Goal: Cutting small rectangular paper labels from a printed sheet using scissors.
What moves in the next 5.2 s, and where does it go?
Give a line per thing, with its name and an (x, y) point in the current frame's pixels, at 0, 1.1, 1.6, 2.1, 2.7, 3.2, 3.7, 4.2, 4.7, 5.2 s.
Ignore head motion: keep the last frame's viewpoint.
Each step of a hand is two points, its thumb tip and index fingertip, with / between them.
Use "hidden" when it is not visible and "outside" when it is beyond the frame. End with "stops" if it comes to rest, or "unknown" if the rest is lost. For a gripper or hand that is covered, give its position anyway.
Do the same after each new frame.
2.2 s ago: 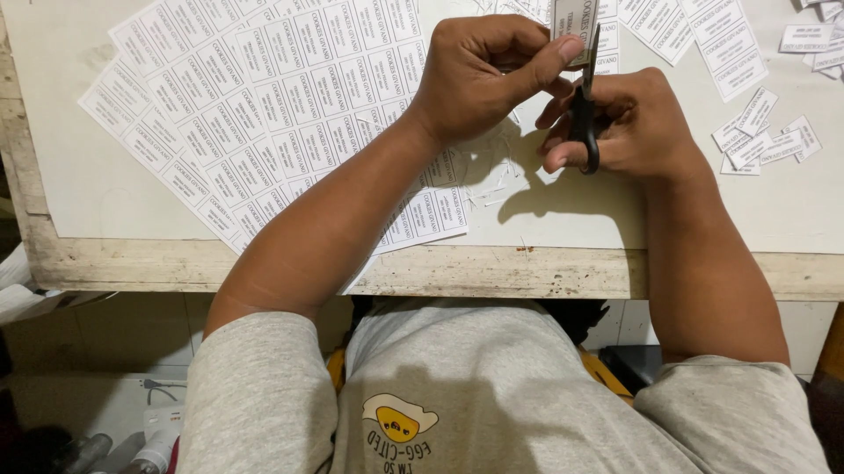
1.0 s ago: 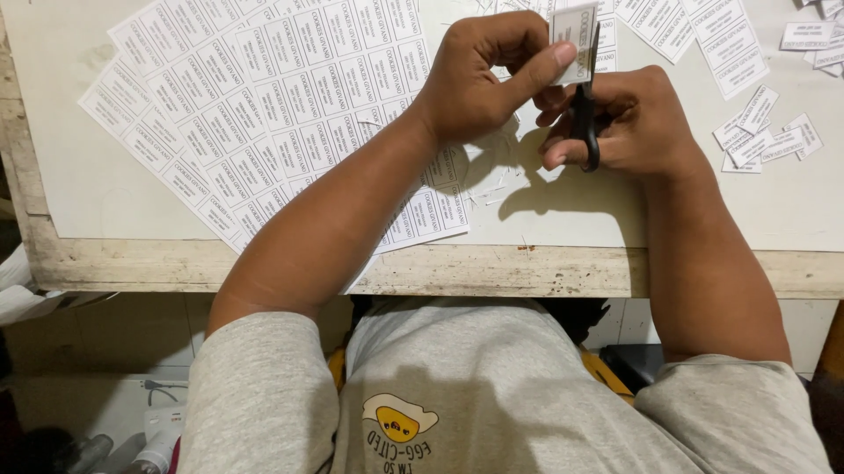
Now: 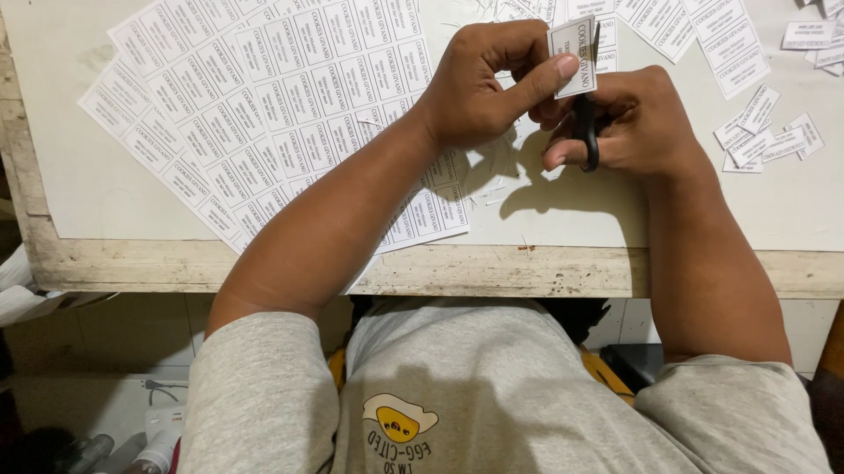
small printed paper label: (572, 58) (572, 57) (567, 46) (565, 53) (561, 47) (563, 57) (564, 57) (567, 70) (568, 75) (554, 26)
left hand: (574, 65)/(538, 92) (575, 69)/(542, 91) (573, 66)/(544, 83) (575, 69)/(549, 86) (569, 56)/(544, 83) (570, 68)/(547, 91) (570, 66)/(544, 93) (576, 80)/(551, 102) (576, 83)/(548, 109) (566, 43)/(533, 69)

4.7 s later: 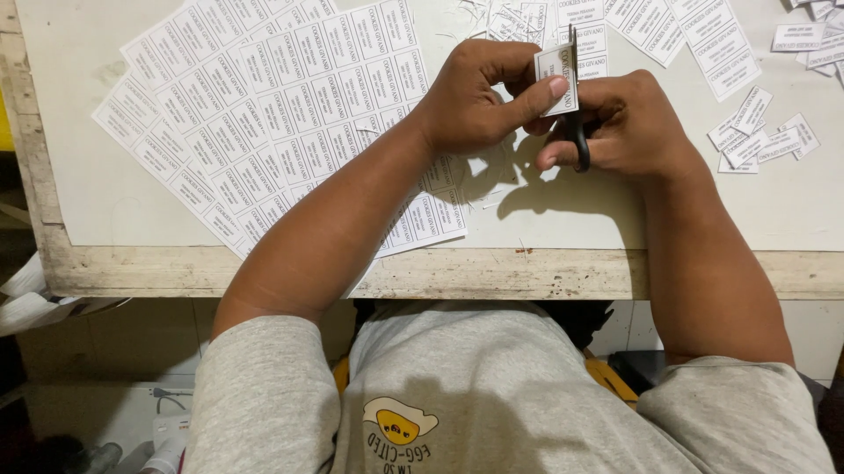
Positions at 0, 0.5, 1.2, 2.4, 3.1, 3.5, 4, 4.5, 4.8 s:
small printed paper label: (557, 80) (541, 33) (545, 29) (544, 29) (544, 34) (541, 33) (540, 32) (544, 40) (543, 41)
left hand: (565, 87)/(539, 113) (553, 49)/(523, 75) (560, 50)/(555, 45) (553, 49)/(548, 67) (560, 61)/(534, 84) (557, 56)/(551, 66) (557, 56)/(553, 66) (559, 65)/(545, 79) (561, 66)/(547, 80)

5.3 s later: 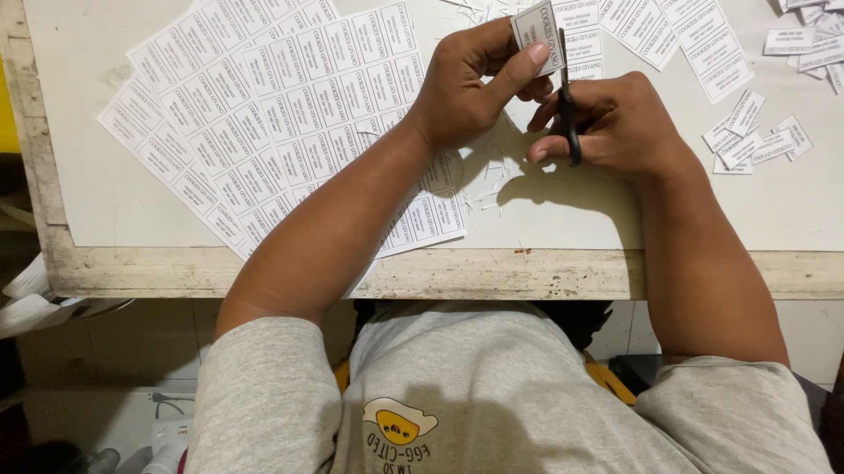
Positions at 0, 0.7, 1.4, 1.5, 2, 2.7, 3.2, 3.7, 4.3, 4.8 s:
small printed paper label: (537, 39) (530, 30) (540, 39) (541, 41) (540, 44) (539, 44) (542, 50) (542, 52) (543, 58) (547, 70)
left hand: (543, 57)/(544, 71) (545, 50)/(542, 58) (551, 63)/(529, 82) (553, 67)/(527, 86) (554, 72)/(543, 85) (548, 62)/(537, 84) (550, 66)/(548, 85) (551, 69)/(544, 91) (553, 73)/(539, 99) (558, 85)/(537, 112)
right hand: (534, 159)/(546, 126) (534, 159)/(537, 126) (535, 167)/(534, 131) (534, 168)/(536, 132) (539, 174)/(542, 137) (539, 171)/(546, 136) (540, 172)/(557, 141) (541, 170)/(546, 131) stops

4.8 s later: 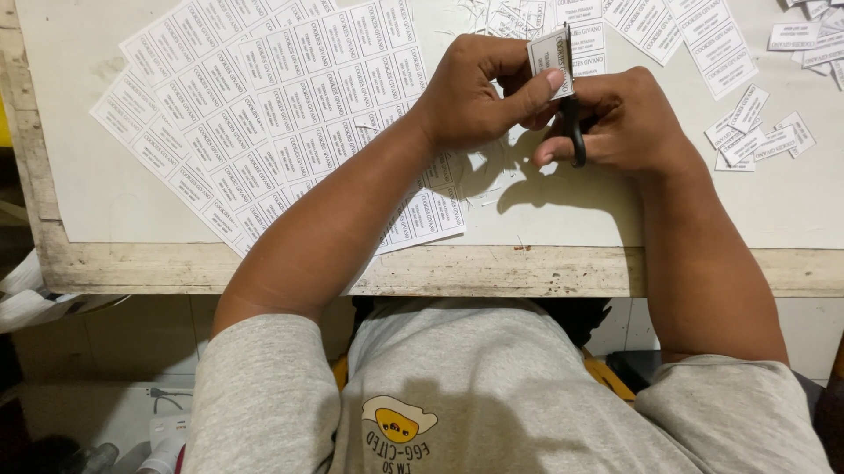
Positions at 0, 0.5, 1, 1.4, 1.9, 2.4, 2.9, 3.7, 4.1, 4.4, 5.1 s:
black-handled scissors: (571, 96) (588, 77) (626, 66) (710, 63) (662, 68) (620, 73) (583, 77) (584, 93) stops
small printed paper label: (550, 65) (548, 54) (554, 65) (561, 56) (548, 25) (547, 29) (548, 11) (552, 43) stops
left hand: (561, 80)/(539, 108) (559, 68)/(548, 93) (569, 76)/(559, 87) (562, 73)/(551, 84) (555, 43)/(550, 52) (550, 43)/(549, 56) (554, 39)/(556, 46) (560, 63)/(556, 70) stops
right hand: (537, 164)/(542, 124) (542, 133)/(558, 108) (560, 86)/(573, 86) (631, 63)/(641, 73) unknown

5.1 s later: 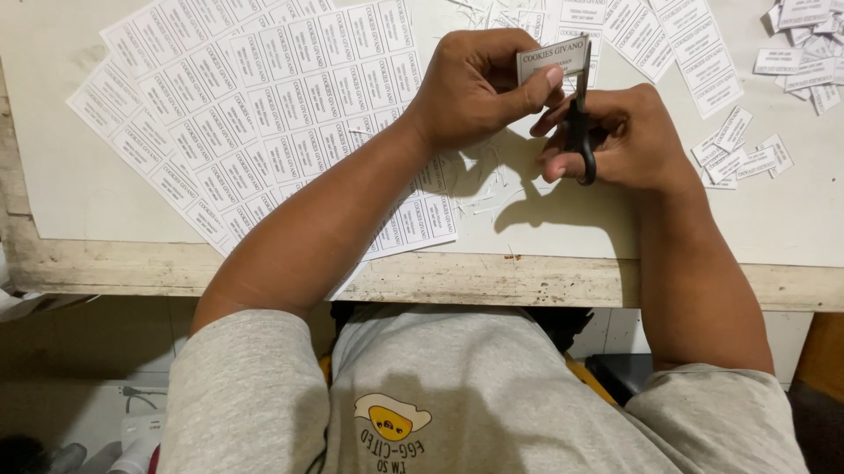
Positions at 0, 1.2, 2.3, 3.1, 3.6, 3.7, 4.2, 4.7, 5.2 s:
black-handled scissors: (579, 107) (582, 100) (651, 79) (606, 86) (578, 102) (578, 103) (632, 85) (644, 87) (633, 84)
small printed paper label: (551, 62) (553, 63) (584, 76) (560, 28) (549, 29) (550, 33) (572, 69) (574, 72) (583, 61)
left hand: (560, 81)/(552, 90) (561, 84)/(553, 93) (568, 94)/(559, 115) (563, 73)/(552, 74) (550, 62)/(563, 62) (546, 58)/(556, 71) (560, 89)/(545, 109) (566, 97)/(554, 109) (567, 87)/(566, 85)
right hand: (544, 174)/(543, 134) (542, 168)/(549, 133) (581, 93)/(599, 94) (547, 131)/(563, 102) (535, 160)/(546, 124) (533, 155)/(547, 123) (565, 100)/(581, 103) (578, 89)/(590, 98) (566, 97)/(580, 97)

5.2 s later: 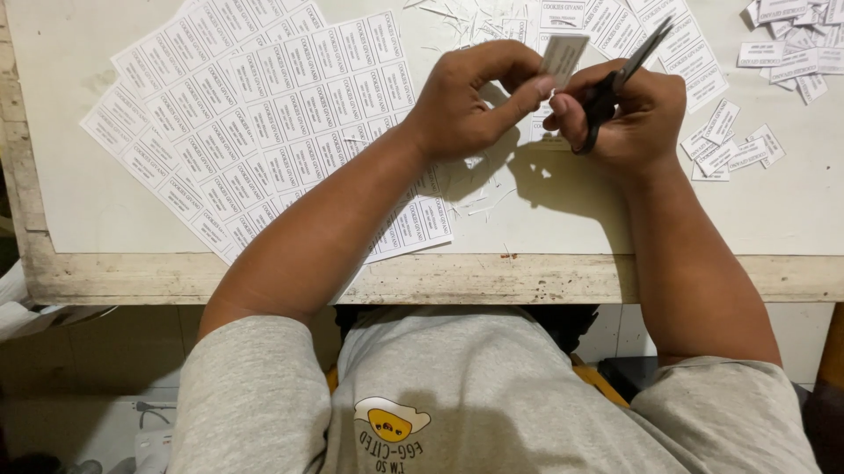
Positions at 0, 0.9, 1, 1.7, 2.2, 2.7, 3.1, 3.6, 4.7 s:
black-handled scissors: (615, 83) (566, 103) (565, 105) (557, 118) (556, 118) (555, 113) (558, 113) (558, 107) (562, 108)
small printed paper label: (562, 62) (535, 35) (537, 40) (541, 57) (538, 61) (539, 65) (544, 73) (543, 74) (549, 82)
left hand: (548, 88)/(548, 86) (539, 68)/(523, 87) (541, 73)/(530, 86) (546, 89)/(520, 108) (543, 92)/(515, 108) (544, 94)/(523, 105) (546, 101)/(526, 111) (545, 100)/(529, 108) (552, 107)/(531, 114)
right hand: (550, 98)/(564, 98) (526, 162)/(530, 124) (527, 165)/(531, 122) (526, 180)/(527, 139) (524, 181)/(528, 144) (523, 177)/(527, 137) (526, 182)/(526, 139) (523, 175)/(530, 135) (524, 165)/(537, 134)

